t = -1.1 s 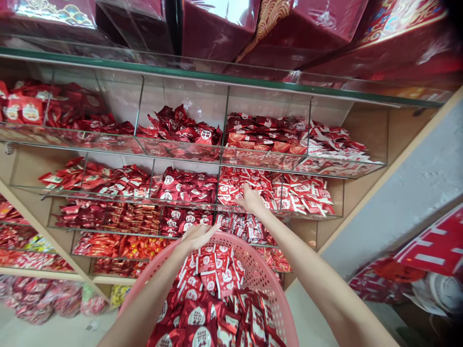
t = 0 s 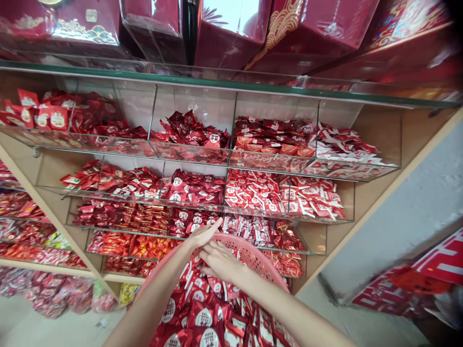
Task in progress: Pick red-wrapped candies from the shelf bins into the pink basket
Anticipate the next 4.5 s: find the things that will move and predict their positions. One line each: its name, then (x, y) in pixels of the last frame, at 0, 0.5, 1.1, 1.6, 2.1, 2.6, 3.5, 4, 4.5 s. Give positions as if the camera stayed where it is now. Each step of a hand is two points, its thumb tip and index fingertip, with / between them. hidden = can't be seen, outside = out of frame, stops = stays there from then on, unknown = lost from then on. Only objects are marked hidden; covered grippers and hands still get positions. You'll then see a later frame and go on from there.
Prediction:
red and white candy packet: hidden (238, 196) (249, 199) (212, 262) hidden hidden hidden hidden hidden
red and white candy packet: hidden hidden hidden hidden hidden (244, 198) (242, 225) (233, 255) (228, 254)
right hand: (202, 269)/(202, 260) (236, 195)/(242, 203) (247, 197)/(249, 205) (219, 248)/(222, 253) (228, 231)/(226, 229) (244, 198)/(243, 204) (250, 216)/(248, 217) (229, 246)/(228, 249) (223, 243)/(221, 246)

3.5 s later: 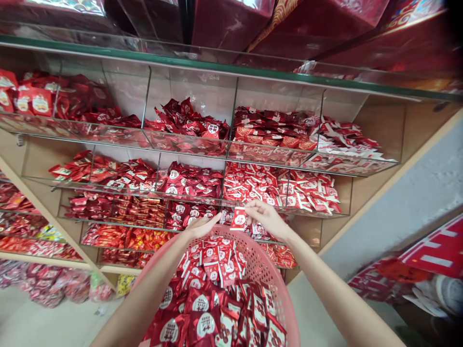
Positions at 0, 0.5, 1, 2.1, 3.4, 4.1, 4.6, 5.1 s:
red and white candy packet: (239, 219) (230, 248) (224, 248) stops
red and white candy packet: hidden hidden hidden hidden (267, 198) (224, 238) hidden hidden
right hand: (248, 210)/(245, 211) (226, 239)/(225, 242) (221, 237)/(218, 239) (266, 192)/(262, 193) (269, 200)/(268, 197) (226, 238)/(229, 239) (191, 273)/(194, 269) (252, 201)/(252, 202)

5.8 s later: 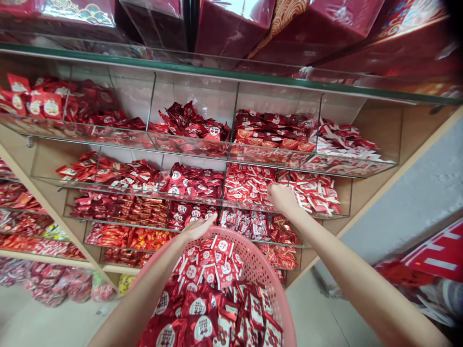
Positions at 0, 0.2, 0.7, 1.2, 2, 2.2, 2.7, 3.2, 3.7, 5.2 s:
red and white candy packet: hidden (272, 188) (262, 190) (216, 233) hidden hidden hidden hidden hidden hidden
red and white candy packet: hidden hidden hidden hidden hidden hidden (262, 192) (223, 240) (209, 257) hidden
left hand: (213, 217)/(209, 235) (214, 217)/(210, 234) (215, 216)/(212, 225) (213, 217)/(212, 232) (214, 217)/(213, 227) (214, 217)/(213, 227) (212, 218)/(211, 226) (216, 217)/(213, 235) stops
right hand: (271, 194)/(270, 194) (275, 192)/(274, 194) (265, 194)/(262, 195) (222, 234)/(219, 236) (261, 194)/(269, 194) (255, 197)/(263, 195) (259, 196)/(267, 196) (234, 247)/(234, 241) (216, 268)/(216, 261) (192, 265)/(203, 255)

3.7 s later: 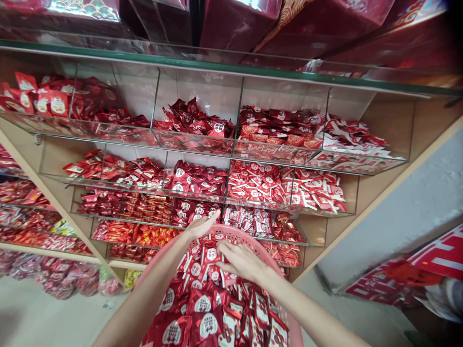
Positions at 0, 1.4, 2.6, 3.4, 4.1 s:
red and white candy packet: hidden hidden (248, 186) (239, 238) (229, 242)
right hand: (220, 264)/(220, 257) (196, 260)/(207, 251) (252, 187)/(246, 186) (248, 232)/(245, 229) (237, 237)/(234, 236)

